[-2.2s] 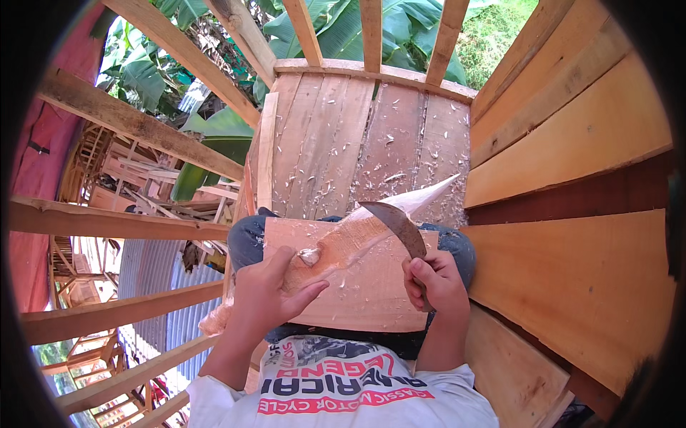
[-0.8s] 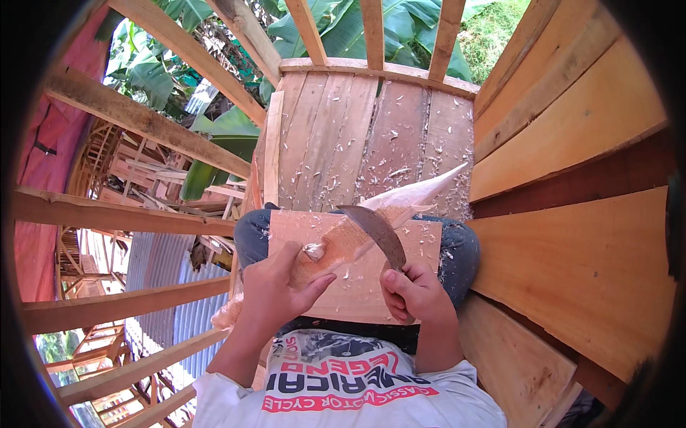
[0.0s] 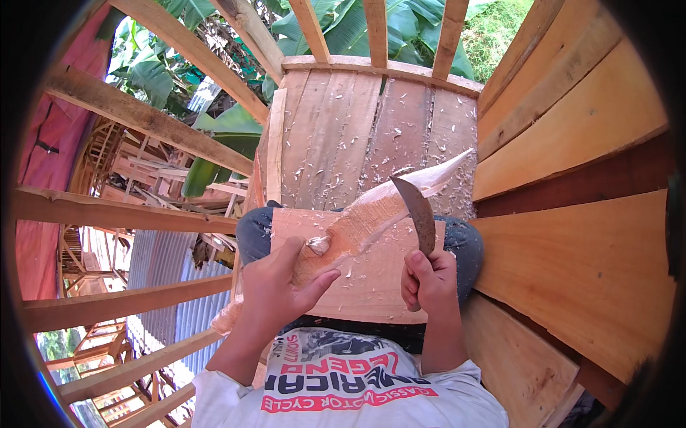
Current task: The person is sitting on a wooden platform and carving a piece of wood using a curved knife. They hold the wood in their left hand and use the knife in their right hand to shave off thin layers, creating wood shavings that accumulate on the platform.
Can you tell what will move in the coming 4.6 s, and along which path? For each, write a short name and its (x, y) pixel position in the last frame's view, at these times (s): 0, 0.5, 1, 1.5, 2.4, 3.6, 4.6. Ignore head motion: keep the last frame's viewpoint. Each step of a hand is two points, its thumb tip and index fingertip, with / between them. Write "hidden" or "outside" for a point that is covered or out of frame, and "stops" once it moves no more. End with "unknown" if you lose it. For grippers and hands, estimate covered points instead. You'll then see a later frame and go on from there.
pointed carved wood piece: (343, 238) (329, 239) (341, 243) (335, 246) (318, 231) (334, 227) (324, 229)
curved knife: (422, 225) (418, 235) (418, 230) (399, 237) (472, 208) (438, 198) (381, 204)
left hand: (334, 273)/(306, 245) (324, 278)/(294, 253) (333, 280)/(305, 252) (326, 281)/(300, 253) (315, 270)/(286, 246) (328, 277)/(333, 260) (307, 284)/(300, 265)
right hand: (408, 249)/(410, 278) (405, 255)/(411, 289) (412, 254)/(416, 279) (396, 260)/(401, 287) (455, 230)/(449, 253) (417, 232)/(431, 209) (375, 217)/(414, 215)

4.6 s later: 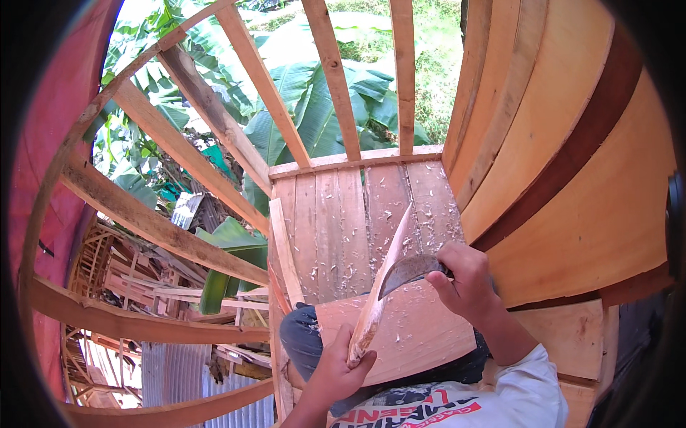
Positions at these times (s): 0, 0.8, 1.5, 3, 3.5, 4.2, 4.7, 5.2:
pointed carved wood piece: (374, 305) (387, 336) (369, 330) (375, 348) (362, 349) (364, 383) (367, 392) (369, 389)
curved knife: (420, 267) (446, 232) (436, 268) (448, 242) (407, 306) (404, 329) (394, 359) (397, 357)
left hand: (373, 352)/(362, 340) (383, 379)/(377, 375) (372, 383)/(368, 380) (372, 397)/(370, 386) (361, 399)/(363, 391) (351, 419)/(359, 417) stops
right hand: (423, 276)/(443, 267) (440, 246)/(467, 252) (434, 282)/(464, 281) (440, 258)/(467, 265) (408, 317)/(444, 304) (410, 333)/(435, 335) (398, 363)/(422, 360) (401, 363)/(425, 359)

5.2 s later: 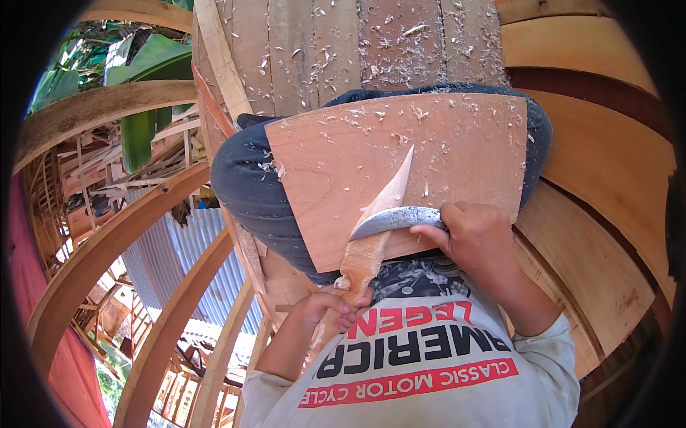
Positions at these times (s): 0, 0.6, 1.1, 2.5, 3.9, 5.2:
curved knife: (412, 217) (397, 225) (401, 226) (406, 229) (471, 161) (421, 204)
right hand: (419, 231)/(454, 229) (406, 239)/(439, 238) (406, 248)/(439, 248) (426, 233)/(459, 237) (478, 181)/(501, 195) (436, 213)/(469, 215)

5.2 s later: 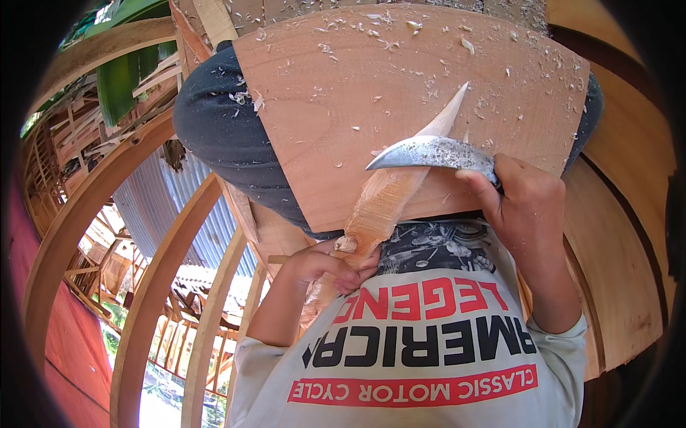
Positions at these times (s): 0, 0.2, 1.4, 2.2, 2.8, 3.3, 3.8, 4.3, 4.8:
curved knife: (448, 153) (454, 146) (511, 94) (452, 149) (478, 108) (440, 178) (454, 175) (431, 185) (439, 157)
left hand: (348, 278)/(361, 264) (349, 275)/(362, 264) (357, 275)/(359, 262) (357, 278)/(360, 262) (348, 277)/(355, 265) (359, 268)/(356, 248) (379, 264)/(349, 248) (374, 270)/(334, 247) (374, 263)/(343, 234)
right hand: (468, 168)/(506, 177) (464, 168)/(504, 178) (507, 123)/(537, 149) (458, 169)/(502, 179) (482, 135)/(514, 148) (453, 198)/(493, 208) (464, 199)/(501, 207) (441, 206)/(484, 209) (444, 180)/(494, 186)

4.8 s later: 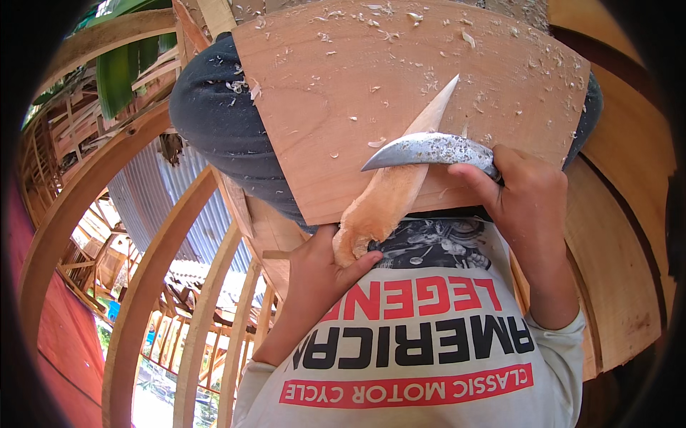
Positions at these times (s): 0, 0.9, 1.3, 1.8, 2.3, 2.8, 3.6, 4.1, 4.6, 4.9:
pointed carved wood piece: (384, 199) (384, 202) (385, 201) (391, 199) (389, 201) (385, 190) outside (272, 58) (566, 47) (607, 66)
curved knife: (446, 150) (440, 160) (442, 156) (444, 157) (444, 160) (527, 66) (581, 54) (589, 75) (602, 111) (603, 125)
left hand: (378, 256)/(346, 226) (371, 254)/(340, 225) (371, 256)/(341, 228) (379, 251)/(345, 222) (375, 252)/(341, 224) (372, 259)/(336, 236) (512, 47)/outside (340, 113)/(280, 98) (611, 134)/(541, 29) (611, 124)/(585, 54)
right hand: (452, 171)/(499, 179) (447, 175)/(498, 184) (447, 176)/(495, 176) (452, 179)/(500, 182) (451, 180)/(497, 182) (529, 91)/(536, 122) (566, 67)/(555, 90) (571, 64)/(569, 85) (544, 165)/(558, 170) (528, 160)/(560, 174)

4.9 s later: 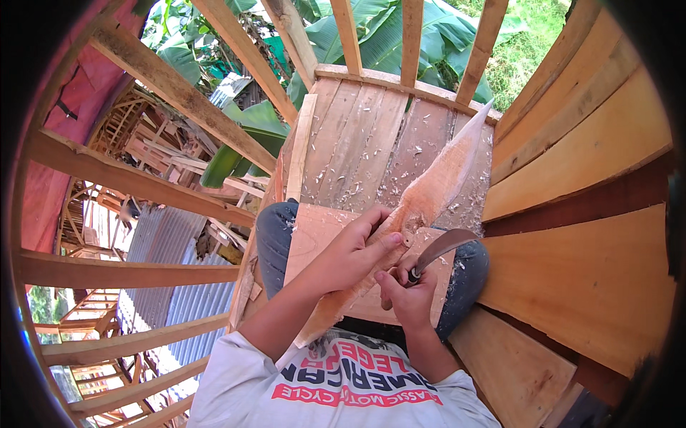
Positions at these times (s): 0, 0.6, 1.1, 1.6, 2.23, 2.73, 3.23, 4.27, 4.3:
pointed carved wood piece: (405, 217) (417, 233) (415, 234) (410, 236) (403, 220) (400, 219) (400, 221) (382, 203) (382, 203)
curved knife: (431, 253) (452, 243) (452, 243) (452, 242) (407, 258) (399, 264) (415, 258) (397, 255) (396, 254)
left hand: (399, 238)/(402, 219) (365, 298)/(380, 273) (364, 302)/(378, 278) (368, 304)/(351, 277) (359, 289)/(336, 268) (355, 284)/(340, 266) (358, 292)/(341, 276) (317, 280)/(335, 294) (317, 281)/(336, 295)
right hand: (377, 272)/(403, 283) (403, 260)/(425, 278) (402, 262)/(426, 276) (406, 259)/(424, 276) (403, 262)/(419, 268) (397, 267)/(414, 276) (407, 260)/(432, 270) (376, 262)/(382, 262) (374, 262)/(379, 258)

